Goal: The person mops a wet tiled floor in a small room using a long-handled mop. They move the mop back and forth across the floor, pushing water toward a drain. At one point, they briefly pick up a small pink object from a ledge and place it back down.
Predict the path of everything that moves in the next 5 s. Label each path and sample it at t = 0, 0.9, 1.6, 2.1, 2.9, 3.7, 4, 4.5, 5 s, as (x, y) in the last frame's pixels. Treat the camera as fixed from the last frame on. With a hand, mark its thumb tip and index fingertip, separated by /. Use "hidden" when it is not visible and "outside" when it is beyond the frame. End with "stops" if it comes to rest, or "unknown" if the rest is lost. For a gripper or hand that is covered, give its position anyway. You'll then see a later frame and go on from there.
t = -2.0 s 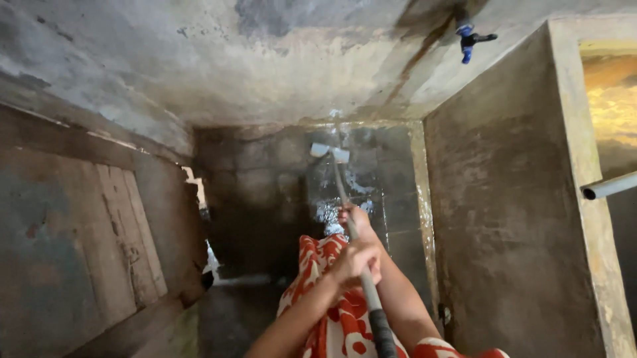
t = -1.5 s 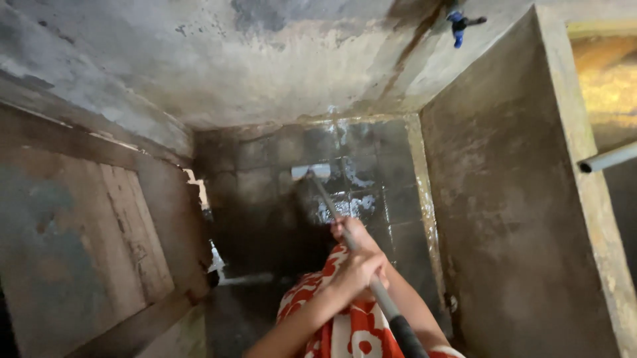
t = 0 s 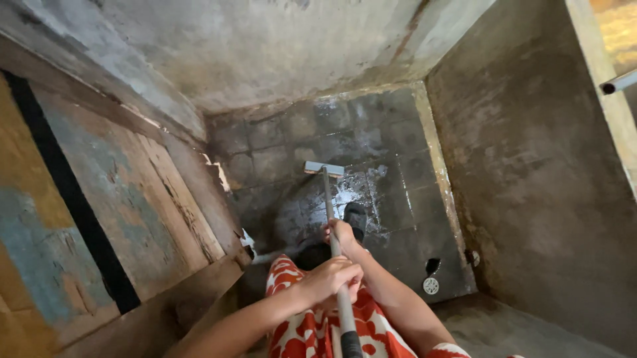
long-handled floor scrubbing mop: (329, 213) (364, 198) (362, 183) (355, 184) (401, 176) (397, 136) (399, 109) (408, 182) (409, 196)
left hand: (356, 288)/(355, 284) (410, 262)/(395, 259) (399, 255)/(401, 251) (415, 239)/(419, 235) (455, 243)/(452, 239) (416, 190)/(412, 184) (420, 151)/(407, 144) (413, 229)/(412, 224) (394, 240)/(391, 237)
right hand: (331, 219)/(327, 222) (360, 200)/(359, 202) (353, 193)/(353, 195) (348, 195)/(347, 198) (389, 190)/(387, 192) (384, 155)/(380, 155) (390, 123)/(387, 125) (397, 199)/(393, 197) (382, 205)/(381, 204)

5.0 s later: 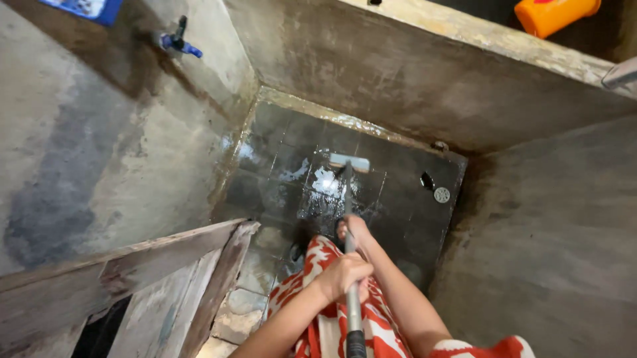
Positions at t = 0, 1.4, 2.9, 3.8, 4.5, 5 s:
long-handled floor scrubbing mop: (348, 207) (410, 195) (429, 182) (429, 198) (413, 202) (415, 212)
left hand: (366, 283)/(361, 284) (391, 232)/(401, 228) (408, 204)/(409, 206) (426, 248)/(414, 241) (415, 217)/(405, 217) (413, 242)/(410, 230)
right hand: (343, 216)/(341, 217) (391, 205)/(383, 205) (395, 183)/(397, 189) (407, 202)/(396, 208) (390, 200)/(384, 206) (396, 217)/(385, 219)

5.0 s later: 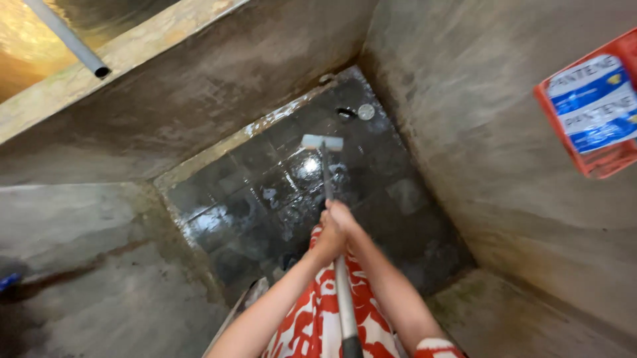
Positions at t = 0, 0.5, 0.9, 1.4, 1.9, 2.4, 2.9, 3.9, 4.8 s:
long-handled floor scrubbing mop: (328, 193) (305, 213) (300, 210) (302, 206) (312, 170) (319, 176) (315, 196) (309, 200) (286, 240)
left hand: (346, 226)/(337, 216) (313, 255)/(311, 241) (298, 254)/(286, 232) (295, 260)/(286, 242) (298, 219)/(290, 207) (314, 228)/(302, 211) (312, 247)/(303, 235) (301, 252)/(295, 238) (267, 306)/(262, 304)
right hand: (324, 209)/(321, 217) (302, 220)/(295, 226) (292, 214)/(293, 218) (292, 217)/(296, 217) (300, 198)/(316, 182) (311, 200)/(325, 185) (308, 225)/(318, 213) (296, 233)/(315, 211) (278, 267)/(285, 257)

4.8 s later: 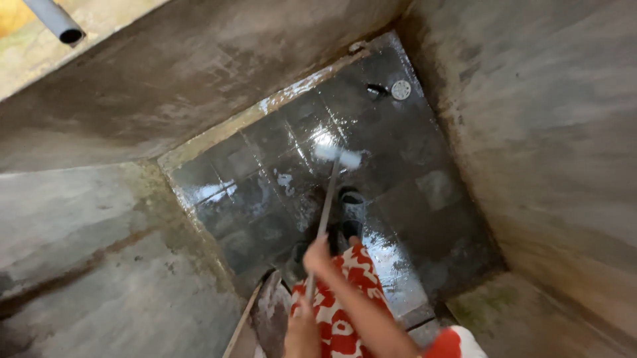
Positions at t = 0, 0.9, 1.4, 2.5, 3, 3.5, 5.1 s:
long-handled floor scrubbing mop: (323, 223) (330, 216) (338, 232) (360, 183) (380, 179) (345, 220) (371, 173)
left hand: (306, 300)/(300, 297) (323, 304)/(313, 284) (325, 301)/(321, 280) (326, 265)/(332, 237) (338, 257)/(350, 229) unknown
right hand: (313, 251)/(320, 240) (324, 242)/(329, 230) (327, 260)/(338, 244) (346, 205)/(358, 196) (362, 200)/(379, 193) (325, 252)/(345, 240) (372, 197)/(382, 177)

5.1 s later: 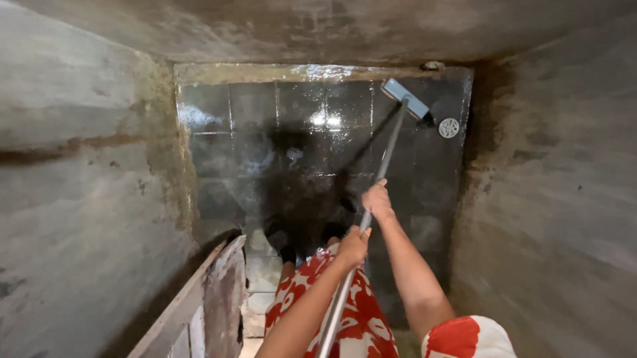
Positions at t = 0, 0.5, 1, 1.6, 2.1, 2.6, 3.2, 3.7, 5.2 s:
long-handled floor scrubbing mop: (382, 173) (286, 179) (362, 177) (298, 179) (348, 166) (316, 170) (296, 198) (300, 186) (317, 258)
left hand: (368, 229)/(362, 234) (290, 245)/(298, 253) (353, 239)/(347, 244) (288, 250)/(296, 258) (339, 227)/(336, 235) (302, 237)/(306, 245) (282, 274)/(284, 274) (274, 252)/(277, 261) (307, 337)/(304, 324)
right hand: (367, 193)/(386, 181) (286, 206)/(301, 184) (352, 202)/(366, 188) (293, 207)/(307, 190) (342, 180)/(352, 174) (308, 199)/(322, 181) (290, 225)/(306, 210) (292, 213)/(306, 203) (309, 283)/(319, 270)

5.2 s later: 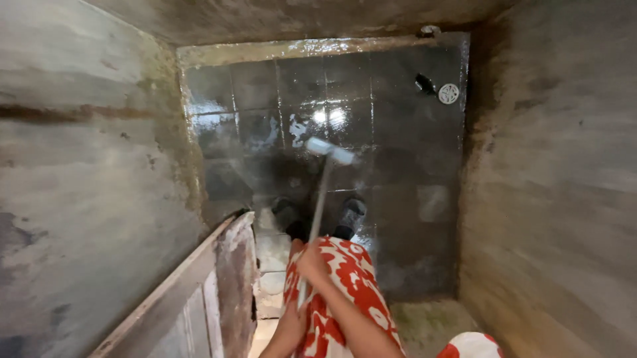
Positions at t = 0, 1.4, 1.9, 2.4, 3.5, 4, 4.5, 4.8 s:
long-handled floor scrubbing mop: (316, 227) (335, 162) (336, 168) (384, 153) (275, 101) (181, 88) (390, 123) (331, 93)
left hand: (309, 303)/(304, 292) (333, 234)/(330, 239) (345, 203)/(330, 194) (401, 242)/(430, 226) (310, 235)/(318, 228) (218, 178)/(246, 188) (400, 185)/(403, 215) (324, 165)/(342, 191)
right hand: (308, 253)/(318, 240) (328, 192)/(343, 169) (334, 170)/(334, 170) (372, 137)/(365, 140) (292, 113)/(294, 120) (224, 98)/(224, 108) (391, 133)/(391, 139) (341, 111)/(343, 117)

